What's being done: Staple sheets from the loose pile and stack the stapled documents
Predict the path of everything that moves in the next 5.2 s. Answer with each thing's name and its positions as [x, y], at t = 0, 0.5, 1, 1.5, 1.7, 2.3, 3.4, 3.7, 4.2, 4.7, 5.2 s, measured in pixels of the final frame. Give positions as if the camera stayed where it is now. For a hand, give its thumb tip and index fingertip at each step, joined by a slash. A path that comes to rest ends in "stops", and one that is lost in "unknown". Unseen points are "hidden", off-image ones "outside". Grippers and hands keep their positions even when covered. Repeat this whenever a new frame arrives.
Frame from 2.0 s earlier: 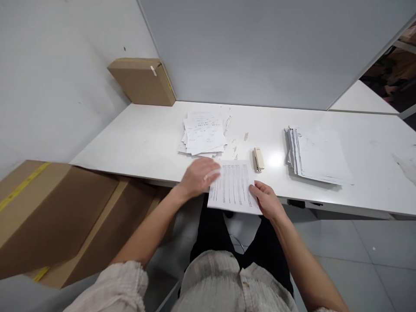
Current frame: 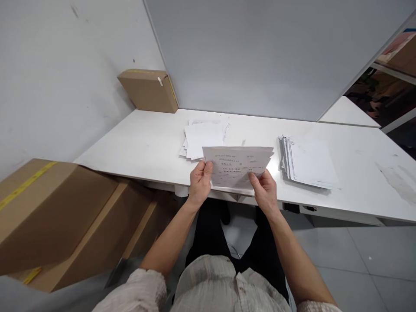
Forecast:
handwritten paper set: [235, 166] [252, 186] [272, 215] [275, 208] [277, 205] [275, 206] [275, 208] [265, 212] [317, 170] [307, 157] [309, 162]
left hand: [211, 163]/[216, 165] [227, 174]/[230, 185] [256, 199]/[261, 206] [260, 191]/[262, 201] [262, 191]/[266, 202] [262, 189]/[265, 199] [261, 191]/[261, 204] [253, 203]/[248, 216] [242, 192]/[247, 192] [206, 157]/[206, 150] [201, 160]/[204, 158]
right hand: [252, 174]/[249, 169] [266, 191]/[265, 189] [285, 219]/[284, 217] [289, 205]/[288, 201] [289, 201]/[289, 200] [271, 180]/[264, 170] [267, 180]/[254, 169] [293, 197]/[296, 187] [334, 163]/[340, 156] [301, 168]/[308, 159] [254, 192]/[251, 184]

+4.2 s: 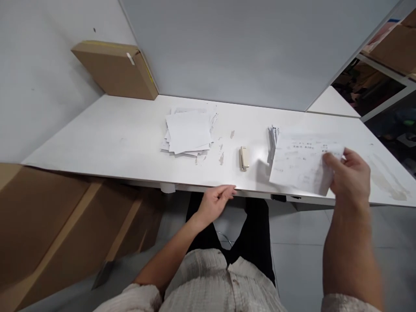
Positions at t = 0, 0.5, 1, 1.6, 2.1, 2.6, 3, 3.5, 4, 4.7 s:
handwritten paper set: [304, 162] [295, 150] [297, 154] stops
printed table paper set: [189, 131] [189, 131] [187, 133] [214, 170] [223, 192] [238, 215] [211, 196] [234, 213] [233, 189] [214, 162]
left hand: [230, 189]/[235, 188] [192, 152]/[191, 144] [186, 155]/[189, 152] [198, 200]/[204, 197] [219, 218]/[209, 193] [220, 224]/[208, 195] [195, 201]/[197, 196] [210, 207]/[212, 197] [208, 192]/[210, 181] [189, 159]/[195, 151]
right hand: [321, 156]/[326, 148] [290, 161]/[296, 151] [243, 188]/[240, 179] [246, 190]/[230, 188] [225, 214]/[225, 206] [222, 246]/[212, 233] [253, 230]/[246, 218] [253, 205]/[249, 199] [248, 197]/[254, 188] [234, 160]/[231, 155]

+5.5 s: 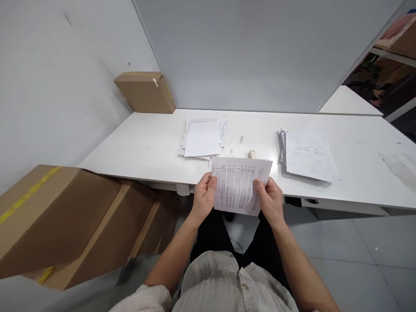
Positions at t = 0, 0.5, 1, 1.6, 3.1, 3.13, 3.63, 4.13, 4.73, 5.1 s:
printed table paper set: [239, 185] [246, 191] [268, 205] [273, 200] [267, 198] [266, 199] [262, 206] [305, 153] stops
beige stapler: [252, 155] [252, 155] [252, 155] [252, 155] [252, 155] [252, 155] [252, 155] [252, 155] [245, 153] [244, 153]
left hand: [215, 176]/[222, 175] [224, 181]/[229, 180] [253, 195]/[253, 188] [258, 186]/[260, 182] [254, 187]/[257, 182] [253, 188]/[256, 183] [245, 197]/[248, 191] [252, 173]/[255, 164] [250, 164]/[250, 157] [219, 155]/[213, 143]
right hand: [256, 180]/[254, 182] [263, 188]/[261, 189] [284, 197]/[285, 199] [293, 186]/[299, 183] [271, 174]/[261, 161] [273, 173]/[265, 159] [286, 204]/[283, 202] [322, 142]/[333, 138] [257, 164]/[254, 158] [262, 163]/[259, 159]

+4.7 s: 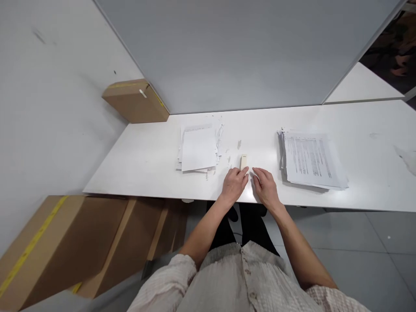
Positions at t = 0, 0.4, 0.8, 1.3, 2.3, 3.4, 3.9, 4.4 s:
printed papers with oval stamp: [199, 149] [198, 149] [195, 166] [235, 210] [245, 232] [242, 192] [231, 183] [234, 182]
printed text sheet: hidden hidden [194, 142] [194, 142] [195, 192] [207, 179] [229, 174] hidden
left hand: [249, 176]/[249, 168] [216, 167]/[209, 155] [202, 178]/[203, 169] [202, 175]/[201, 169] [162, 177]/[177, 175] [188, 180]/[201, 173] [198, 181]/[209, 170] [207, 185]/[216, 176]
right hand: [256, 177]/[252, 169] [261, 175]/[258, 170] [248, 188]/[246, 181] [242, 204]/[237, 199] [256, 216]/[242, 208] [255, 198]/[249, 190] [238, 185]/[244, 172] [247, 185]/[247, 178]

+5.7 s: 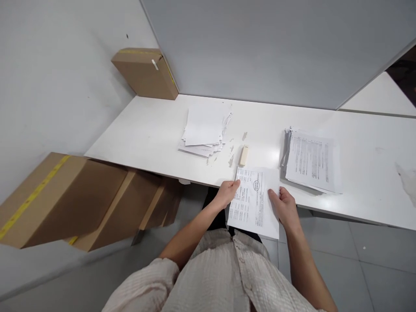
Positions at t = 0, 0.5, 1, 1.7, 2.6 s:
printed papers with oval stamp: [255, 200] [256, 197] [251, 197] [251, 199] [241, 215]
left hand: [243, 180]/[238, 191] [244, 178]/[236, 189] [244, 178]/[237, 189] [244, 178]/[237, 189] [234, 197]/[228, 209]
right hand: [270, 190]/[269, 189] [277, 184]/[280, 180] [254, 169]/[249, 161] [253, 171]/[241, 162] [268, 204]/[268, 194]

